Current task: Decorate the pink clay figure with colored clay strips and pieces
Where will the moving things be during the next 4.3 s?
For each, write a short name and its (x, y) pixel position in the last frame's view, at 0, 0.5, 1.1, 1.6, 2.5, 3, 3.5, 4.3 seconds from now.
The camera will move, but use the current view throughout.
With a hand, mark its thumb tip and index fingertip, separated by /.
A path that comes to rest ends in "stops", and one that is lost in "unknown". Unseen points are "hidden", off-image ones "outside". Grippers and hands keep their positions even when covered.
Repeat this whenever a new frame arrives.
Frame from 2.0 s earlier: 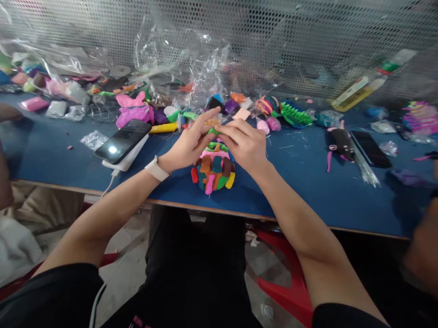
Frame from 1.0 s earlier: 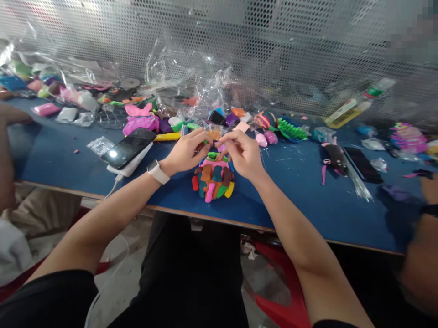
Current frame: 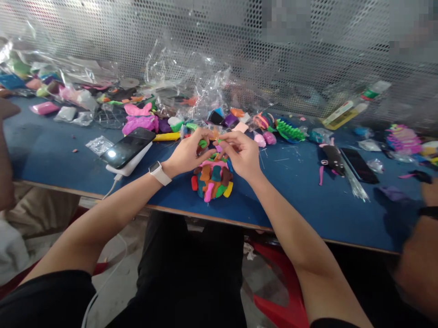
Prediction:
left hand: (213, 151)/(211, 137) (213, 152)/(213, 141) (213, 150)/(214, 145) stops

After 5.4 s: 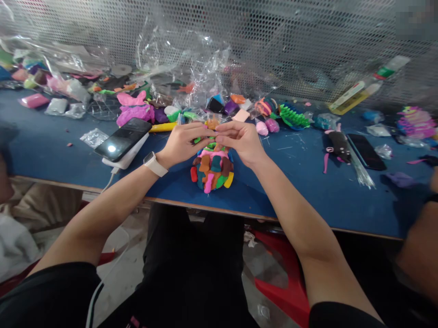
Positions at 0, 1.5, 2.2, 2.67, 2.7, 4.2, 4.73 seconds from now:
left hand: (214, 140)/(216, 137) (214, 143)/(216, 140) (211, 138)/(212, 140) (211, 142)/(211, 143) (211, 142)/(211, 144) (214, 148)/(210, 156) (213, 148)/(217, 153)
right hand: (213, 139)/(215, 130) (213, 143)/(214, 133) (220, 152)/(220, 143) (220, 153)/(219, 147) (220, 153)/(219, 147) (223, 157)/(224, 152) (229, 157)/(229, 156)

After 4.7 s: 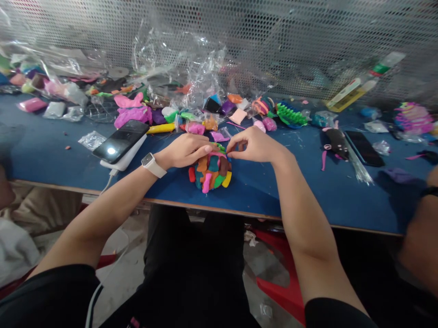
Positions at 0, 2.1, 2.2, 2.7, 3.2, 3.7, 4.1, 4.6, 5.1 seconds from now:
green clay lump: hidden hidden hidden hidden hidden (219, 122) (207, 120) (206, 119) (213, 123)
left hand: (210, 148)/(215, 153) (196, 128)/(201, 127) (196, 127)/(202, 116) (203, 132)/(206, 109) (206, 133)/(205, 130) (218, 117)/(215, 120) (212, 125)/(210, 122) (209, 122)/(210, 119) (211, 128)/(219, 109)
right hand: (226, 156)/(227, 155) (165, 250)/(150, 242) (186, 196)/(172, 189) (202, 133)/(196, 131) (203, 134)/(195, 129) (211, 123)/(213, 122) (211, 127)/(208, 124) (211, 127)/(208, 122) (212, 126)/(208, 119)

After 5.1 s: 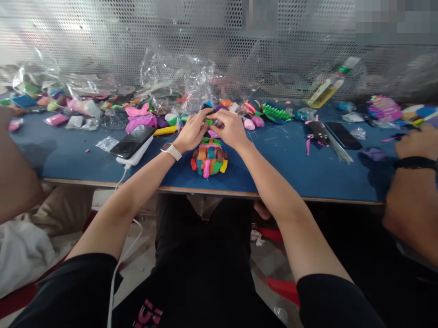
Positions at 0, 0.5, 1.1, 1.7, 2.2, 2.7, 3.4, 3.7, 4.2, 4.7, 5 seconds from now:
green clay lump: (209, 121) (209, 121) (205, 123) (207, 123) (204, 122) (191, 115) (176, 109) (170, 106) hidden hidden hidden
left hand: (208, 124)/(213, 110) (209, 120)/(208, 122) (209, 124)/(205, 129) (205, 120)/(202, 130) (209, 124)/(205, 128) (198, 112)/(193, 122) (183, 104)/(184, 112) (176, 104)/(173, 109) (176, 126)/(178, 117) (173, 113)/(169, 108) (173, 125)/(170, 115)
right hand: (208, 125)/(205, 119) (208, 124)/(205, 121) (204, 124)/(204, 123) (204, 125)/(202, 123) (205, 123)/(204, 120) (208, 118)/(208, 120) (213, 127)/(211, 127) stops

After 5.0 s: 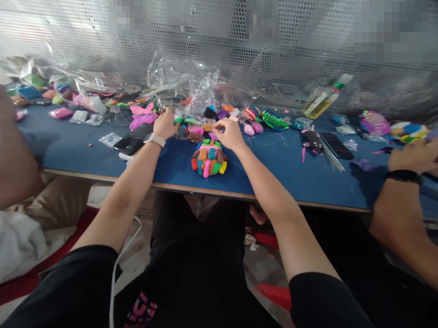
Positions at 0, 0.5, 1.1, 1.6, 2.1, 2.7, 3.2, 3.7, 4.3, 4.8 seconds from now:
green clay lump: hidden (183, 106) (204, 119) (198, 114) (202, 117) hidden hidden hidden hidden hidden
plastic packet of green clay: (179, 120) (203, 110) (219, 121) (215, 123) (215, 124) (214, 126) (218, 126) (206, 122) (192, 115) (185, 112)
left hand: (176, 125)/(174, 116) (200, 115)/(192, 108) (207, 130)/(208, 125) (197, 111)/(199, 122) (209, 119)/(206, 114) (211, 123)/(208, 121) (212, 133)/(216, 126) (205, 122)/(208, 117) (189, 115)/(195, 111) (184, 114)/(193, 107)
right hand: (213, 129)/(212, 131) (211, 117)/(212, 110) (208, 117)/(207, 115) (207, 125)/(208, 111) (206, 127)/(207, 119) (205, 130)/(205, 121) (208, 126)/(209, 115) (213, 119)/(217, 109) (231, 117)/(239, 102) (233, 117)/(240, 103)

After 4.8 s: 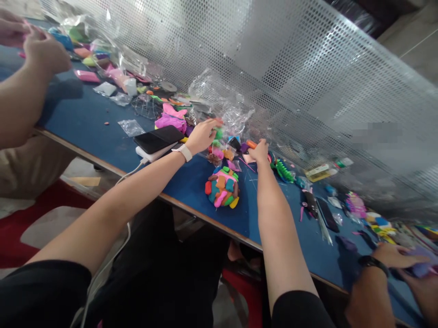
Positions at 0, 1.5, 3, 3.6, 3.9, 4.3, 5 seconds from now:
left hand: (213, 132)/(223, 129) (230, 148)/(227, 149) (236, 157)/(226, 157) (235, 155)/(229, 155) (234, 154)/(229, 154) (234, 155)/(227, 155) (230, 153)/(224, 154)
right hand: (249, 151)/(259, 141) (239, 152)/(248, 146) (231, 158)/(230, 158) (229, 157)/(230, 157) (233, 155)/(230, 157) (230, 156)/(229, 159) (235, 154)/(241, 163)

